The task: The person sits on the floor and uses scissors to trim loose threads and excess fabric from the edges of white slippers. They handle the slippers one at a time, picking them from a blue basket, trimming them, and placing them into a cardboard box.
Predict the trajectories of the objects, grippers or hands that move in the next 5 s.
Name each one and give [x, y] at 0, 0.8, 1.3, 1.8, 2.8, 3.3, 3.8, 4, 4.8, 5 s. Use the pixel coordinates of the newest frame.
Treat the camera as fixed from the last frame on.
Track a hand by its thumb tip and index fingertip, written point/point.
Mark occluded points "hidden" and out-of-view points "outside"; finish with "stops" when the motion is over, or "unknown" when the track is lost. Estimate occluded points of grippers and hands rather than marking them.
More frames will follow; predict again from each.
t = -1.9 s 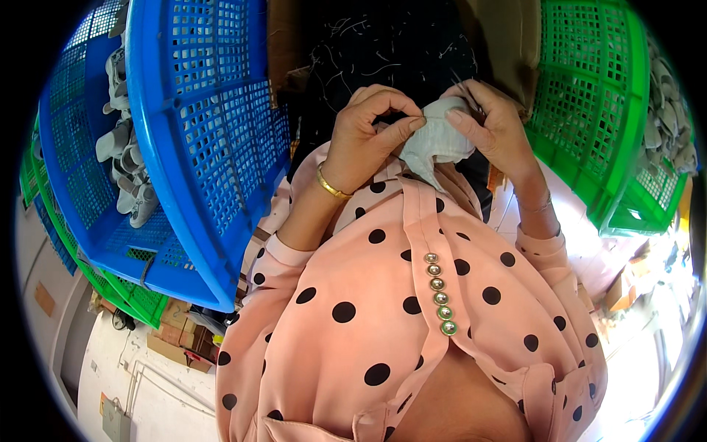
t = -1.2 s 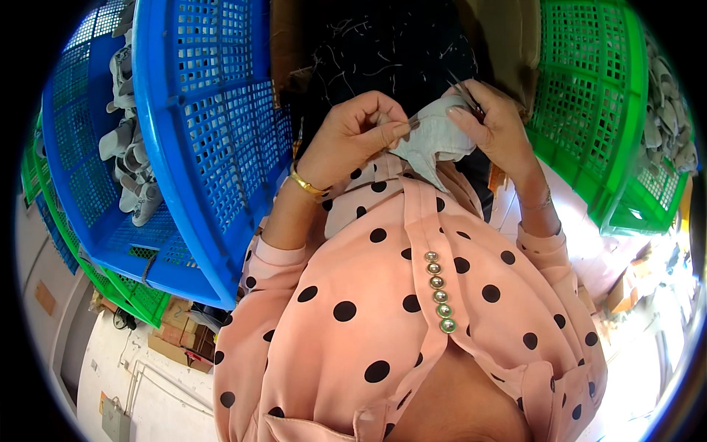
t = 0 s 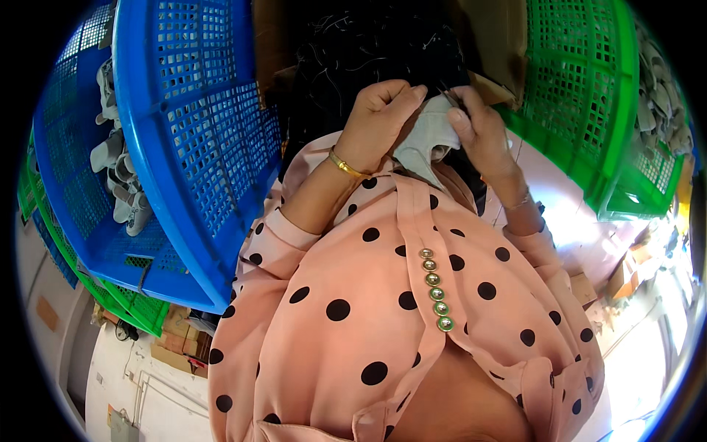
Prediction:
white child's slipper with strap and tractor print: [429, 138] [431, 133] [402, 108] [405, 93] [408, 110] [404, 113] [416, 110] stops
small metal thread snips: [454, 102] [470, 82] [446, 79] [436, 69] [449, 65] [446, 69] [441, 65] [440, 66] [451, 73] [446, 74]
left hand: [421, 92]/[412, 114] [409, 75]/[406, 102] [329, 109]/[334, 67] [404, 134]/[414, 104] [417, 83]/[420, 73] [400, 92]/[406, 83] [423, 87]/[415, 77] stops
right hand: [447, 108]/[455, 97] [463, 104]/[476, 97] [436, 92]/[451, 72] [438, 82]/[445, 65] [446, 78]/[455, 88] [438, 81]/[445, 90] [438, 78]/[448, 90] [437, 81]/[446, 91] [460, 84]/[480, 70] [462, 76]/[470, 69]

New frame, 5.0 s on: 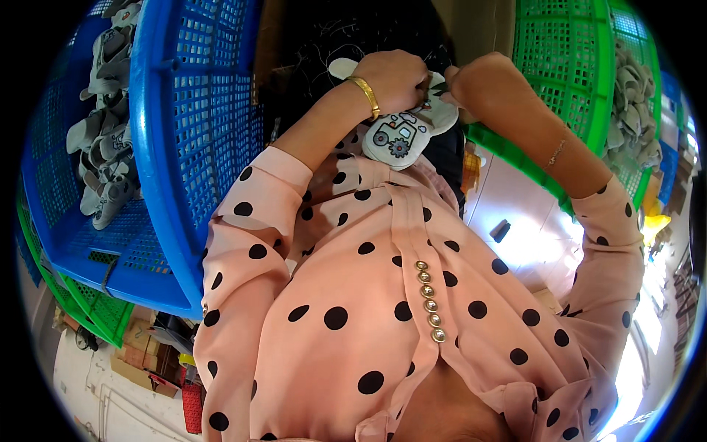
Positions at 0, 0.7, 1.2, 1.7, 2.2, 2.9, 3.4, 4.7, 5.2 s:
white child's slipper with strap and tractor print: [409, 124] [408, 121] [406, 121] [406, 122] [405, 125] [400, 122] [402, 128] [385, 182] [378, 181]
small metal thread snips: [442, 88] [436, 87] [434, 86] [432, 86] [430, 87] [449, 125] [428, 116] [419, 143] [411, 140]
left hand: [418, 95]/[413, 93] [418, 95]/[417, 88] [415, 96]/[416, 89] [415, 96]/[414, 89] [414, 99]/[412, 91] [400, 33]/[395, 45] [401, 98]/[436, 76] [370, 150]/[377, 139] [361, 152]/[373, 138]
right hand: [457, 91]/[464, 86] [456, 88]/[457, 87] [449, 93]/[459, 87] [449, 90]/[459, 87] [461, 97]/[462, 101] [422, 135]/[446, 130] [409, 129]/[443, 107] [411, 161]/[433, 138] [401, 153]/[434, 139]

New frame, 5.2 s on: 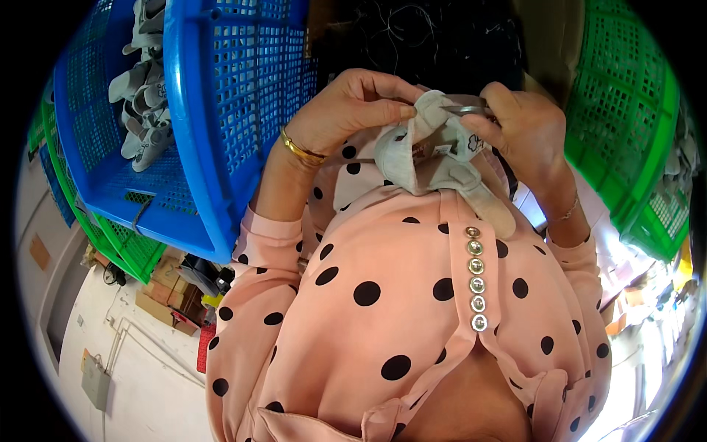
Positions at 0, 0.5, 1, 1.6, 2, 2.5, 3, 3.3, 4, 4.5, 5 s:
left hand: [413, 113]/[428, 102] [439, 108]/[449, 101] [426, 101]/[436, 100] [423, 101]/[434, 98] [426, 104]/[437, 100] [426, 104]/[438, 100] [428, 105]/[441, 102] [426, 103]/[437, 104] [429, 106]/[441, 103] [430, 107]/[442, 104] [433, 115]/[446, 112]
right hand: [456, 121]/[493, 113] [469, 122]/[502, 118] [459, 125]/[501, 127] [451, 122]/[489, 122] [453, 125]/[494, 126] [454, 125]/[495, 126] [464, 121]/[501, 125] [460, 125]/[498, 127] [466, 120]/[502, 123] [470, 122]/[507, 125] [457, 121]/[494, 128]

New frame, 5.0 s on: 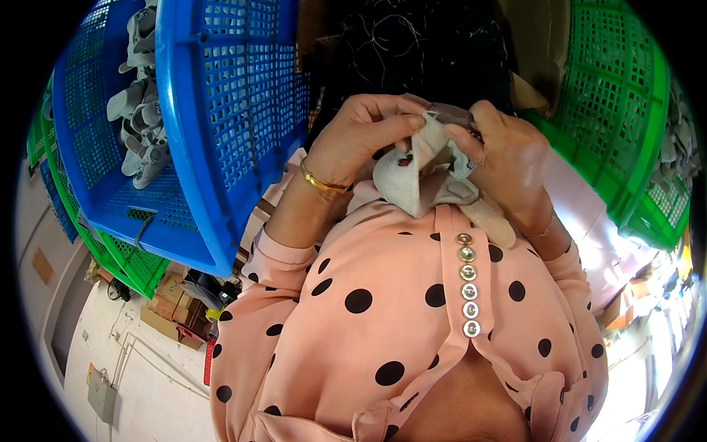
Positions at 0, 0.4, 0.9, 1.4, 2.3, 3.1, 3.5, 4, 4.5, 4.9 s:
white child's slipper with strap and tractor print: [423, 166] [428, 165] [429, 165] [429, 163] [430, 167] [435, 186] [463, 198] [503, 180] [511, 172] [565, 107]
small metal thread snips: [456, 117] [471, 111] [461, 118] [468, 112] [464, 115] [459, 144] [531, 159] [575, 135] [558, 96] [639, 55]
left hand: [421, 124]/[433, 120] [418, 124]/[433, 118] [419, 118]/[433, 118] [422, 122]/[437, 117] [429, 131]/[442, 122] [438, 150]/[445, 144] [470, 162]/[478, 144] [489, 116]/[502, 107] [488, 83]/[512, 78] [541, 22]/[546, 21]
right hand: [445, 128]/[482, 132] [464, 124]/[496, 124] [460, 129]/[499, 125] [466, 129]/[501, 124] [458, 141]/[461, 101] [468, 138]/[479, 124] [501, 174]/[517, 148] [557, 165]/[590, 144] [557, 119]/[597, 121] unknown

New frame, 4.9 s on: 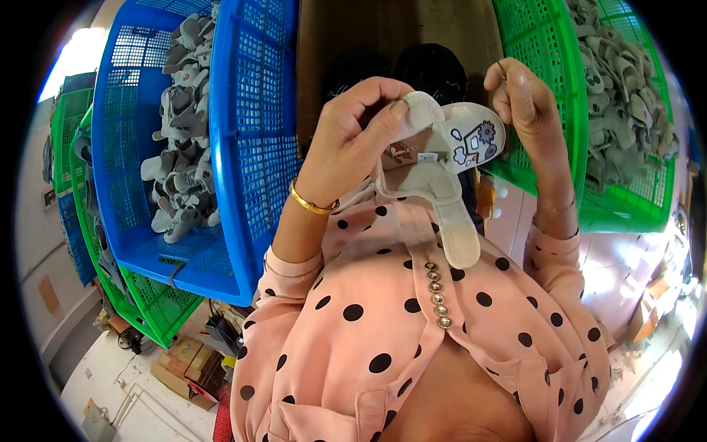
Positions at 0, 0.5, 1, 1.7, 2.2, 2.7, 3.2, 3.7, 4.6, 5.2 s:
white child's slipper with strap and tractor print: [433, 149] [457, 80] [457, 44] [417, 18] [418, 49] [407, 62] [397, 47] [399, 24] [399, 21] [388, 14]
small metal thread snips: [503, 75] [519, 92] [519, 97] [455, 96] [404, 101] outside [409, 98] [420, 74] [416, 75] [418, 65]
left hand: [401, 108]/[413, 101] [425, 71]/[430, 57] [395, 35]/[382, 33] [383, 73]/[384, 61] [374, 107]/[383, 94] [372, 105]/[374, 97] [349, 93]/[359, 85] [353, 91]/[363, 78] [358, 87]/[367, 78] [348, 72]/[359, 68]
right hand: [506, 71]/[489, 90] [491, 97]/[490, 61] [509, 87]/[524, 46] [469, 79]/[462, 76] [403, 105]/[404, 76] [438, 14]/[428, 17] [398, 104]/[395, 68] [406, 94]/[453, 86] [409, 87]/[458, 85] [410, 76]/[457, 70]

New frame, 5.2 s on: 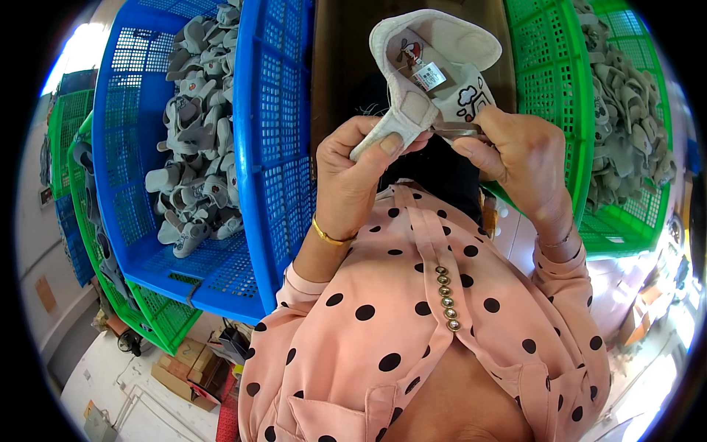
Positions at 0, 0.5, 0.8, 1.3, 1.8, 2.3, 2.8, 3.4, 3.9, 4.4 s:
white child's slipper with strap and tractor print: [435, 75] [436, 73] [437, 74] [432, 77] [418, 101] [435, 189] [422, 190] [418, 186] [429, 183] [435, 167]
small metal thread snips: [456, 131] [451, 130] [452, 130] [429, 158] [442, 167] [456, 162] [432, 178] [419, 172] [444, 137] hidden
left hand: [392, 136]/[401, 128] [392, 137]/[402, 130] [397, 137]/[405, 127] [398, 143]/[406, 133] [407, 163]/[418, 151] [422, 180]/[420, 174] [407, 176]/[404, 175] [402, 169]/[403, 169] [386, 150]/[379, 135] [431, 177]/[426, 177]
right hand: [449, 145]/[490, 139] [444, 146]/[488, 141] [443, 142]/[489, 140] [434, 139]/[430, 114] [439, 149]/[432, 120] [438, 166]/[438, 176] [430, 190]/[456, 184] [421, 180]/[443, 174] [433, 142]/[438, 146] [434, 152]/[432, 166]

